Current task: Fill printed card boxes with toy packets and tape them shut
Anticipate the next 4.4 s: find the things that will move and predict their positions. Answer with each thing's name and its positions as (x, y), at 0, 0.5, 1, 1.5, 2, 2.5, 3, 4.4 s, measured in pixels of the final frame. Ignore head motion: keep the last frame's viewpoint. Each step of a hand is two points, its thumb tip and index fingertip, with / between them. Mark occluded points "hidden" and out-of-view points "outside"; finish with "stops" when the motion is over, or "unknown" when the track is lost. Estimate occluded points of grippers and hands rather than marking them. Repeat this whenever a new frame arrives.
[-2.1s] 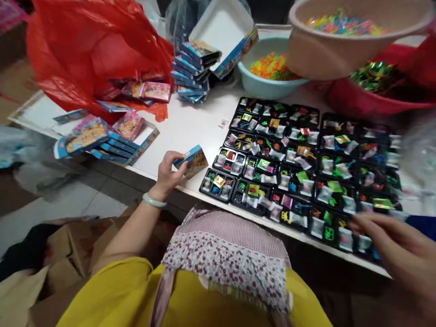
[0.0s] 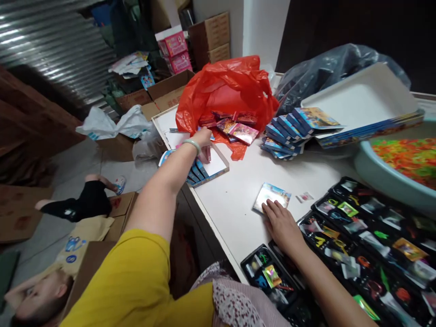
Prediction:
small blue printed card box: (272, 200) (272, 198) (273, 196) (275, 188) stops
small blue printed card box: hidden (209, 133) (229, 123) (233, 207) (235, 215) (237, 215) (238, 222) (273, 279)
black tray of toy packets: (268, 276) (268, 276) (268, 276) (263, 270) (262, 262) (261, 258) (251, 243) hidden
left hand: (212, 144)/(211, 138) (209, 145)/(209, 141) (226, 128)/(223, 127) (236, 230)/(233, 230) (243, 240)/(237, 239) (244, 233)/(238, 232) (247, 239)/(242, 237) (263, 262)/(267, 252)
right hand: (269, 216)/(262, 203) (270, 216)/(261, 202) (269, 211)/(263, 199) (270, 288)/(264, 264) (257, 283)/(255, 256) (255, 276)/(253, 251) (245, 256)/(246, 236) (302, 285)/(296, 268)

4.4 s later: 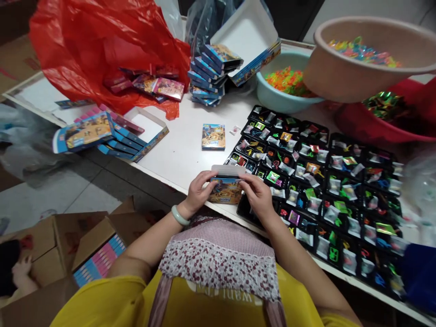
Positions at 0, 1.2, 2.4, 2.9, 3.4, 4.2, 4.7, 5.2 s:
small blue printed card box: (225, 189) (226, 194) hidden (227, 184) (220, 177) (213, 134) stops
small blue printed card box: hidden hidden hidden hidden hidden hidden (142, 78) (134, 56)
right hand: (242, 180)/(237, 174) (241, 198)/(236, 192) outside (278, 218)/(267, 210) (227, 173)/(230, 154) unknown

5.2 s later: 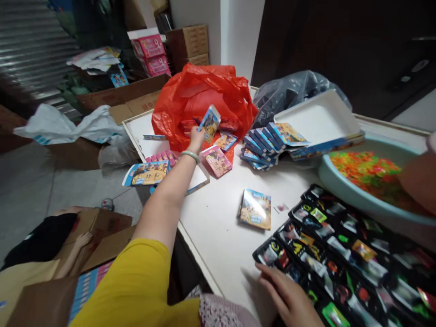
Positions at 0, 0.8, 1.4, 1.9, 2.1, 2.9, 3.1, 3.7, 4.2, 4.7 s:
small blue printed card box: (210, 123) (224, 232) (220, 233) (225, 239) (223, 235) (228, 239) (231, 241) (238, 255) (252, 288) (255, 296)
black tray of toy packets: (276, 259) (273, 258) (266, 259) (245, 260) (245, 255) (252, 259) (252, 260) (252, 267) hidden hidden
left hand: (205, 131)/(205, 130) (226, 256)/(229, 244) (231, 254)/(229, 258) (233, 257)/(228, 257) (234, 254)/(229, 255) (242, 259)/(239, 263) (246, 262)/(241, 267) (255, 280)/(249, 283) (246, 274)/(242, 244) (247, 267)/(251, 263)
right hand: (264, 280)/(254, 266) (272, 277)/(269, 259) (261, 278)/(259, 259) (242, 282)/(238, 261) (242, 277)/(238, 257) (250, 277)/(249, 264) (254, 281)/(250, 274) (254, 277)/(254, 275) (271, 286)/(265, 269) (281, 288)/(279, 279)

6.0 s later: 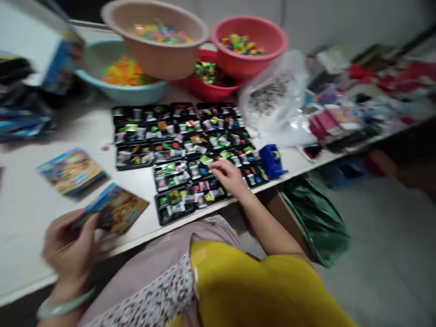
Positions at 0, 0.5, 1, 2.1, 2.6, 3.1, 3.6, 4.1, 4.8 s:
small blue printed card box: (117, 209) hidden hidden (77, 173) (65, 152) stops
pink printed card box: outside outside outside outside outside (22, 198) (44, 242) (68, 228) (76, 224)
black tray of toy packets: (134, 155) (134, 155) (134, 155) (134, 155) (136, 161) (141, 164) (138, 178) (133, 181) (126, 183)
right hand: (216, 172)/(212, 166) (288, 167)/(287, 171) (263, 177)/(262, 181) (86, 192)/(70, 186) (131, 158)/(129, 160) (138, 176)/(135, 177) (133, 191)/(119, 182) (130, 192)/(114, 185) (120, 193)/(104, 186)

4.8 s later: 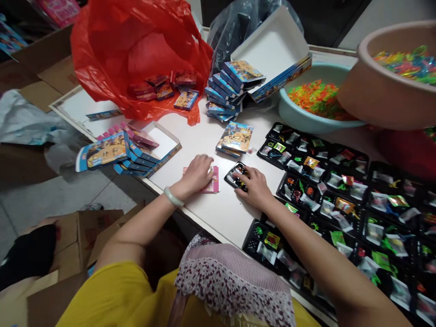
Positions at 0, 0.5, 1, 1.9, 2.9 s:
pink printed card box: (202, 179) (196, 182) (201, 192) (201, 188) (219, 198)
black tray of toy packets: (240, 178) (235, 186) (224, 191) (223, 190) (230, 193)
left hand: (217, 172)/(216, 162) (214, 198)/(209, 188) (203, 189)/(200, 194) (209, 190)/(205, 195) (228, 196)/(224, 200)
right hand: (237, 186)/(233, 173) (234, 200)/(228, 186) (227, 210)/(217, 197) (225, 206)/(216, 193) (232, 207)/(231, 195)

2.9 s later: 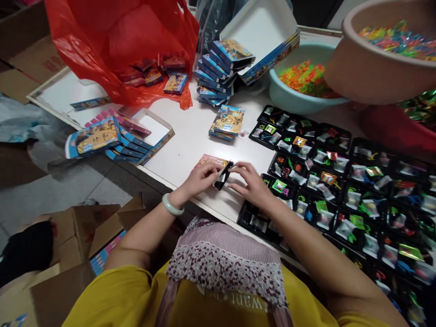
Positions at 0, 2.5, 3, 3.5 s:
pink printed card box: (213, 169) hidden hidden (241, 190)
right hand: (226, 184)/(225, 173) outside outside outside

